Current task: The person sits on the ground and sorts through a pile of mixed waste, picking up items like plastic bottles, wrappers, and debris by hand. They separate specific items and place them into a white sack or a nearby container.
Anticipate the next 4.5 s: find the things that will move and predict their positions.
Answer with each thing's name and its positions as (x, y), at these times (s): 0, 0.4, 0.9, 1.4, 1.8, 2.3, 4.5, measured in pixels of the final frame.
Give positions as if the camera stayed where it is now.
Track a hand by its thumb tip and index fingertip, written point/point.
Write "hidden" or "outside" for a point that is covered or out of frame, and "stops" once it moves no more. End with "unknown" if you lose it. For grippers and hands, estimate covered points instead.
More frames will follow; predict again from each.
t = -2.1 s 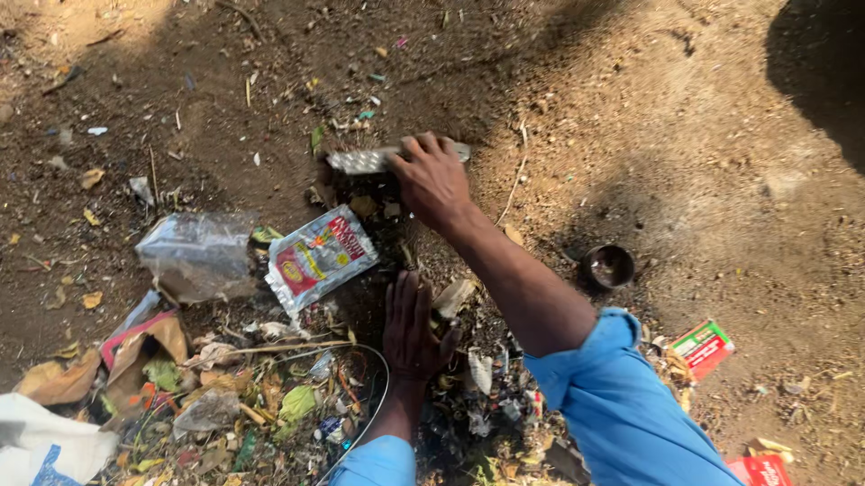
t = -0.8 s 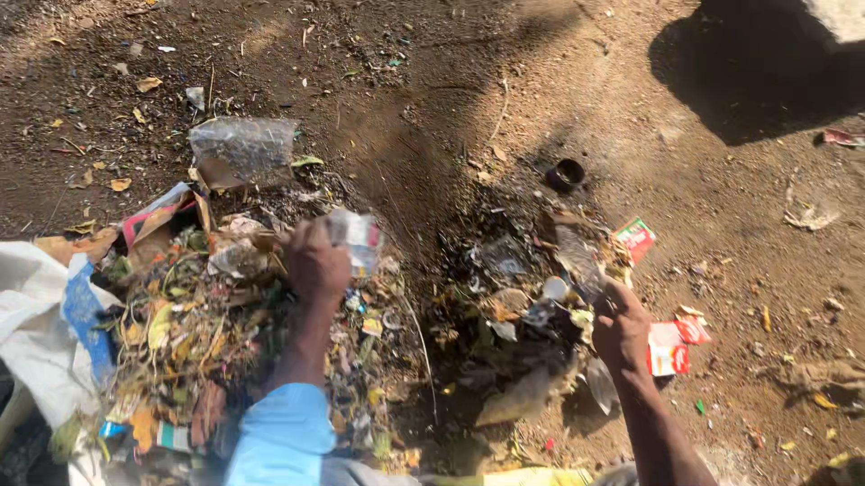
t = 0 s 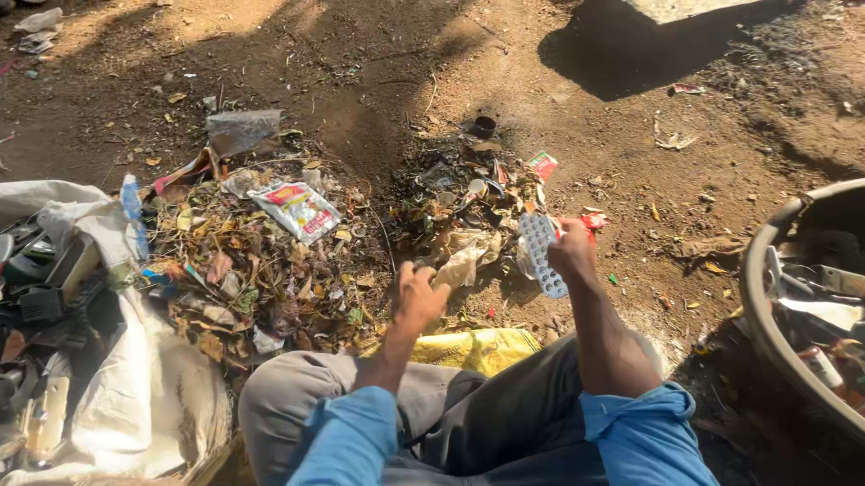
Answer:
grey perforated plastic panel: (543, 255) (532, 248) (560, 229) (478, 277) (346, 207) outside outside
crumpled beige rag: (464, 257) (431, 224) (356, 251) (367, 247) (362, 260) (388, 258) hidden
left hand: (439, 289)/(428, 278) (412, 233)/(405, 233) (377, 275)/(369, 279) (398, 267)/(396, 260) (352, 259)/(351, 251) (391, 269)/(399, 260) unknown
right hand: (557, 244)/(558, 227) (554, 254)/(545, 236) (576, 236)/(581, 220) (498, 284)/(504, 286) (344, 216)/(335, 211) (406, 287)/(404, 253) (372, 288)/(389, 283)

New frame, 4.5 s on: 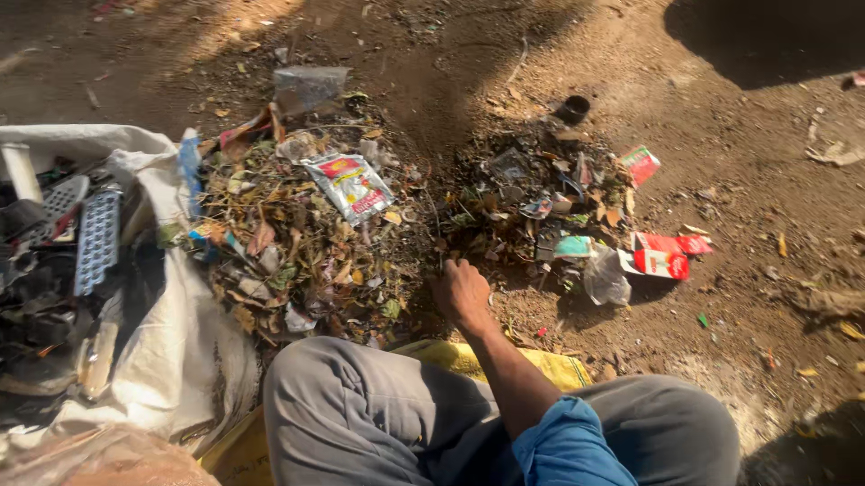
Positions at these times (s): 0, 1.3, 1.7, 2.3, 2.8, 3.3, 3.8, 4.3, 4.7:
small red and white wrapper scrap: hidden hidden hidden (582, 198) (467, 256) (459, 266) (452, 269) stops
right hand: (429, 275)/(447, 273) (557, 248)/(560, 232) (488, 245)/(496, 243) (566, 207)/(570, 220) (497, 251)/(498, 233) (521, 221)/(539, 209) (503, 277)/(498, 274) (507, 247)/(510, 246) (458, 251)/(471, 240)

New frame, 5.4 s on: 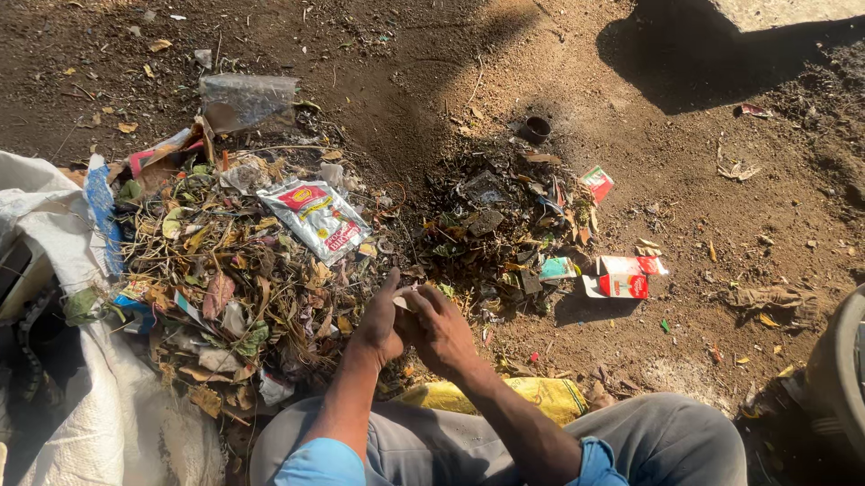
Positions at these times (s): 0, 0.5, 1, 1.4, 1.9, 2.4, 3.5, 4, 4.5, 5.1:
left hand: (394, 267)/(428, 294) (430, 281)/(427, 286) (444, 304)/(434, 297) (422, 294)/(418, 300) (425, 291)/(419, 294) (427, 291)/(421, 295) (384, 285)/(382, 281) (360, 295)/(359, 306) (338, 266)/(348, 280) (324, 257)/(359, 265)
right hand: (407, 326)/(410, 301) (818, 424)/(834, 407) (792, 424)/(808, 408) (496, 292)/(503, 302) (559, 276)/(551, 272) (831, 292)/(820, 294) (404, 292)/(404, 275) (390, 312)/(392, 312) (402, 276)/(398, 278) (447, 291)/(451, 286)

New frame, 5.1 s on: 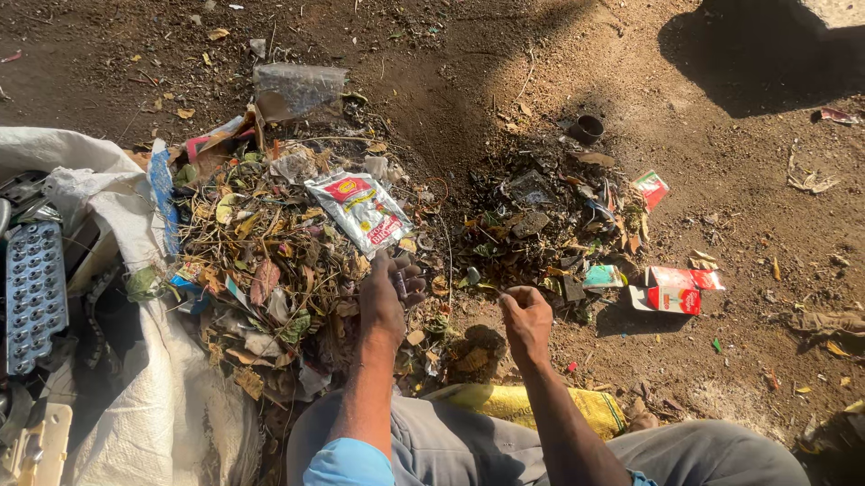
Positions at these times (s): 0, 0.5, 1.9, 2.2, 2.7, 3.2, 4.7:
silver and red foil packet: (361, 212) (361, 212) (361, 212) (361, 212) (316, 171) hidden hidden
thin curved wire: hidden hidden (443, 254) (443, 254) (349, 197) (215, 116) (278, 224)
heap of dry leaves and scraps: (286, 263) (286, 263) (286, 263) (286, 263) (271, 246) (265, 241) (291, 255)
left hand: (375, 252)/(407, 261) (390, 254)/(417, 267) (478, 332)/(475, 321) (474, 364)/(488, 336) (345, 292)/(346, 233) (310, 249)/(258, 205) (238, 391)/(199, 407)
right hand: (493, 291)/(498, 286) (496, 287)/(498, 285) outside (598, 312)/(591, 293) (540, 321)/(541, 303) (526, 331)/(524, 314) (508, 344)/(506, 323)

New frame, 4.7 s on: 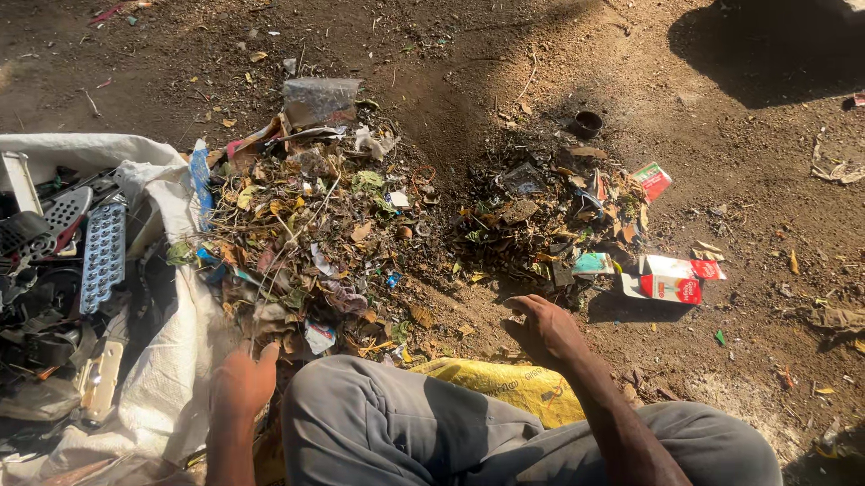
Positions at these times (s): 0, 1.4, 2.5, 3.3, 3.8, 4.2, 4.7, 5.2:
flat black rectangular piece: (562, 274) (562, 274) (562, 274) (562, 274) (562, 274) (560, 269) (557, 262) (474, 287)
left hand: (274, 346)/(248, 358) (309, 194)/(311, 192) (322, 198)/(323, 202) (458, 269)/(457, 268) (455, 279)/(448, 268) (474, 270)/(472, 280) (492, 267)/(492, 268) (475, 268)/(474, 265)
right hand: (505, 325)/(507, 307) (502, 324)/(505, 304) (504, 324)/(508, 304) (509, 307)/(511, 295) (844, 289)/(818, 270) (571, 269)/(586, 253) (563, 282)/(560, 276) (533, 278)/(534, 277)

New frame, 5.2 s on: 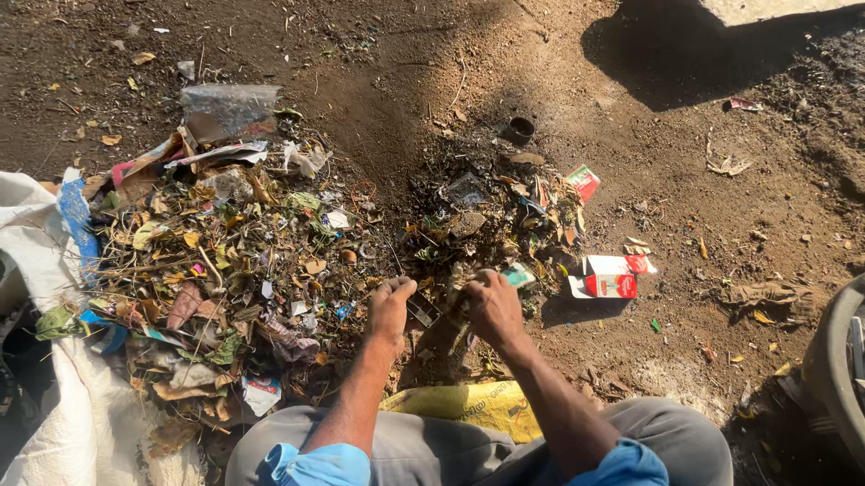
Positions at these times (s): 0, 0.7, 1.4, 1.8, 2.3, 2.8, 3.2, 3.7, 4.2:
small teal packet: (518, 275) (499, 296) (480, 316) (516, 349) hidden hidden hidden hidden hidden
flat black rectangular piece: (419, 313) (403, 299) (375, 288) (360, 285) (353, 279) (375, 284) stops
small brown flat scrap: hidden hidden hidden hidden hidden hidden hidden (464, 252) (824, 261)
left hand: (413, 288)/(411, 283) (399, 274)/(401, 275) (370, 264)/(373, 264) (347, 255)/(352, 258) (344, 252)/(351, 261) (367, 254)/(370, 270) (356, 253)/(365, 255) stops
right hand: (471, 290)/(470, 289) (494, 290)/(491, 285) (486, 309)/(476, 292) (501, 325)/(499, 328) (417, 216)/(411, 193) (459, 274)/(456, 268) (424, 343)/(413, 315) (471, 256)/(468, 244) (660, 255)/(651, 246)

